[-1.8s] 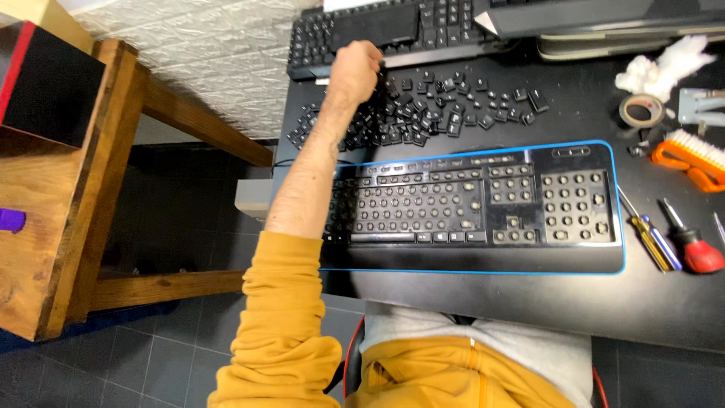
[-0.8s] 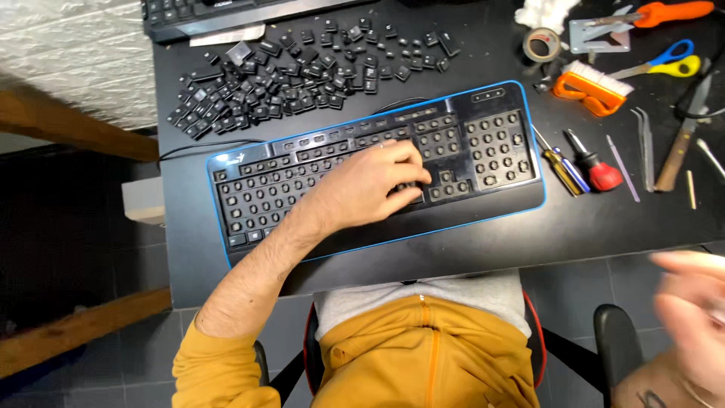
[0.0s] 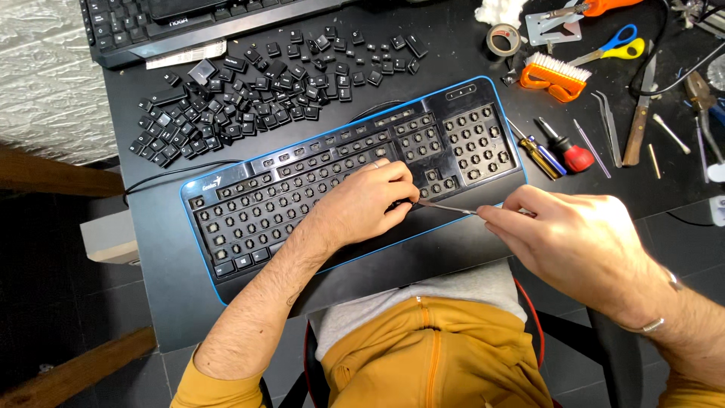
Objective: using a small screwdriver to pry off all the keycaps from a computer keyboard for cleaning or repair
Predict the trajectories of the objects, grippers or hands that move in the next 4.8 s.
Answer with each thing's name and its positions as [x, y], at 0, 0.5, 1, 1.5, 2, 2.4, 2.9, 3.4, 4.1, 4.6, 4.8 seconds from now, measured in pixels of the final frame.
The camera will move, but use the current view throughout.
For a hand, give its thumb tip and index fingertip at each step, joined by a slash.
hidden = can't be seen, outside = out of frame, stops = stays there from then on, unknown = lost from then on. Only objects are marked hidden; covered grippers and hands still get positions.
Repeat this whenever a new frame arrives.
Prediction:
red-handled flat screwdriver: [481, 213] [467, 213] [437, 208] [429, 209] [440, 204] [449, 201] [469, 214] [466, 228] [458, 226] [463, 229] [488, 214]
right hand: [496, 215]/[489, 214] [508, 217]/[501, 231] [491, 228]/[477, 235] [477, 228]/[469, 242] [481, 231]/[470, 237] [514, 209]/[490, 210] [484, 230]/[470, 211] [478, 237]/[463, 225] [468, 235]/[457, 225] [472, 236]/[463, 227] [487, 224]/[483, 213]

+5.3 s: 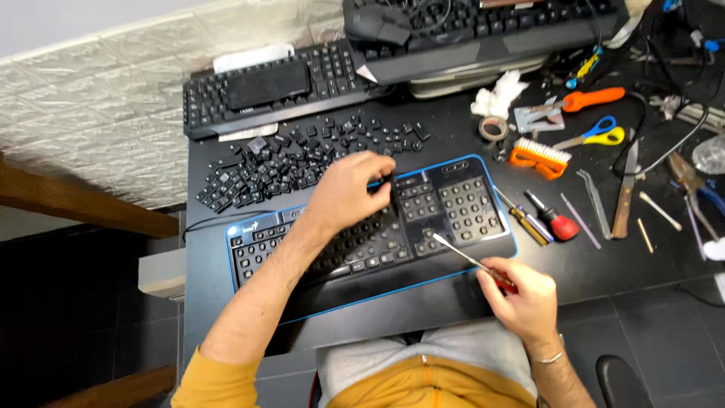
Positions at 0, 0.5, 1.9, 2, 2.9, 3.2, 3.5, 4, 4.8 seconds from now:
red-handled flat screwdriver: [478, 264] [481, 262] [461, 272] [455, 274] [437, 254] [436, 253] [437, 256] [431, 256] [437, 274]
black keycap: [384, 179] hidden [382, 124] stops
left hand: [389, 187]/[395, 172] [385, 119]/[399, 104] [385, 265]/[395, 256] stops
right hand: [482, 272]/[483, 264] [488, 270]/[491, 263] [467, 277]/[471, 272] [462, 277]/[466, 272] [447, 253]/[444, 252] [447, 251]/[438, 248] [449, 255]/[440, 251] [449, 254]/[440, 254] [450, 280]/[439, 274]

